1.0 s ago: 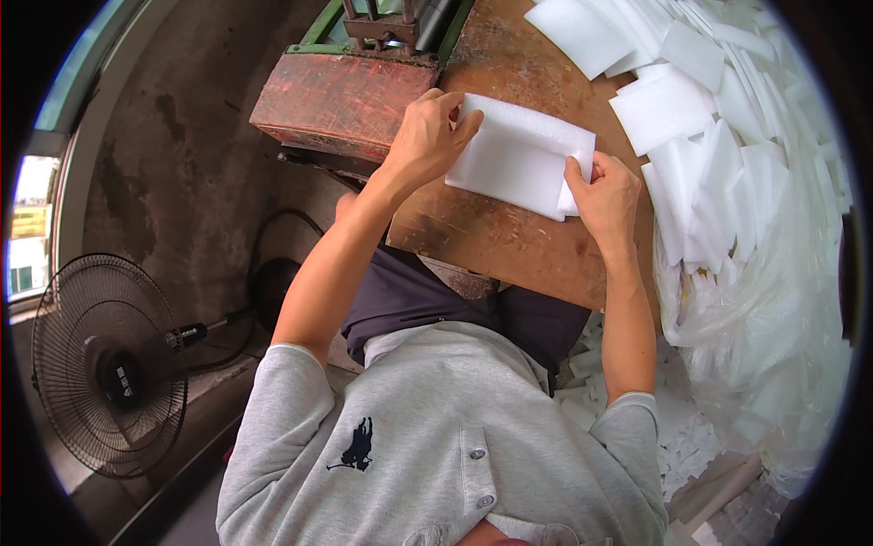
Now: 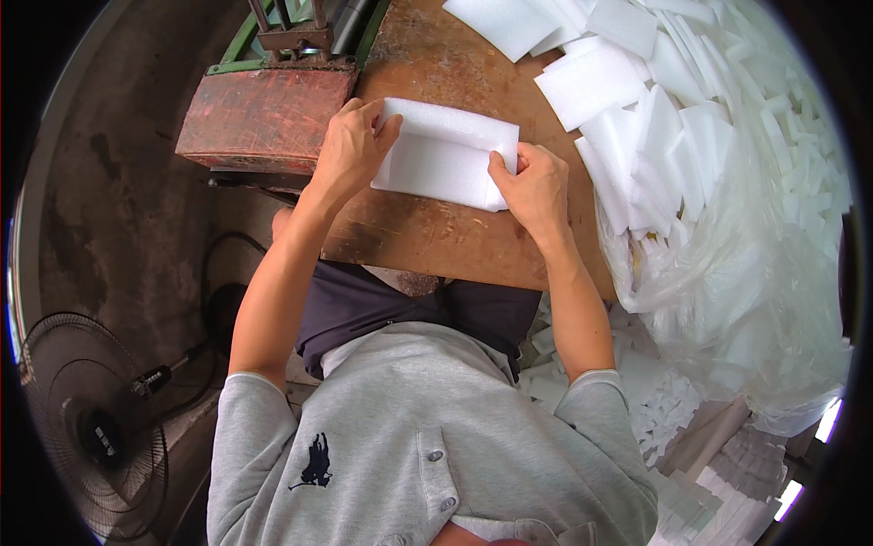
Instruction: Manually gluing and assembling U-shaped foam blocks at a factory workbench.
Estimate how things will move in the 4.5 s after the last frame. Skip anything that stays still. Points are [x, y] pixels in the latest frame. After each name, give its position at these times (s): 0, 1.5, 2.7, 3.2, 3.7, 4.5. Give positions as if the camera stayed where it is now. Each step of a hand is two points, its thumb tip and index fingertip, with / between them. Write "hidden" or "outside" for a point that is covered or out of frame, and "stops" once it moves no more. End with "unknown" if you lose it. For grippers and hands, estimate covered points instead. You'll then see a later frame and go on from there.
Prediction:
U-shaped white foam block: [453, 123] [495, 142] hidden hidden hidden hidden
flat white foam sheet: [439, 172] [491, 192] hidden hidden hidden hidden
flat white foam sheet: hidden hidden [429, 90] [428, 166] stops
U-shaped white foam block: hidden hidden hidden [798, 146] [403, 157] [377, 184]
left hand: [395, 118]/[380, 114] [459, 152]/[459, 122] [389, 86]/[382, 73] [403, 188]/[383, 141] [320, 183]/[310, 151] [309, 207]/[297, 191]
right hand: [493, 155]/[513, 164] [529, 161]/[543, 162] [787, 219]/[797, 228] [763, 218]/[769, 191] [472, 211]/[464, 201] [456, 84]/[477, 67]

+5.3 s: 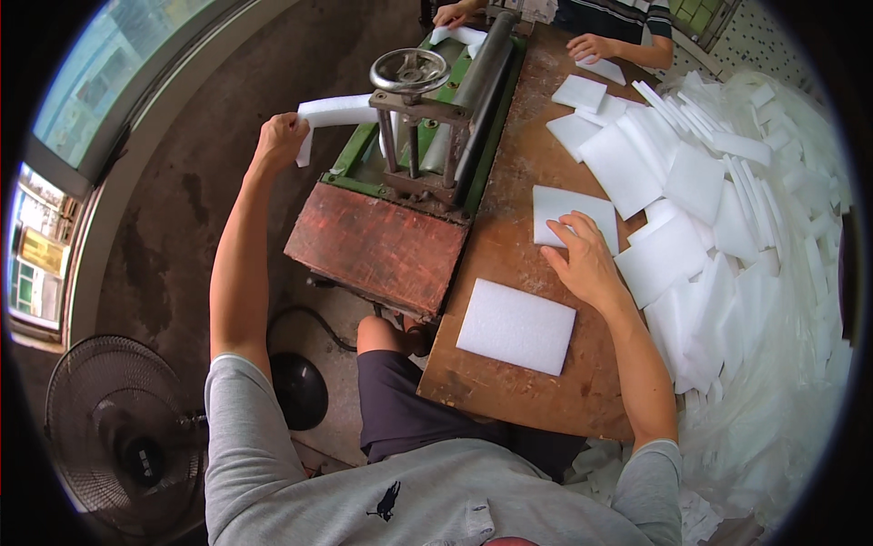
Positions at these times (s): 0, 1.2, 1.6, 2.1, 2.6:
U-shaped white foam block: [341, 109] [543, 256] [538, 291] [535, 288] [530, 290]
left hand: [303, 119]/[296, 125] [468, 252]/[453, 230] [484, 293]/[471, 277] [482, 288]/[468, 280] [481, 288]/[459, 288]
right hand: [546, 248]/[552, 223] [588, 295]/[602, 306] [570, 330]/[582, 334] [568, 326]/[580, 328] [564, 326]/[576, 327]

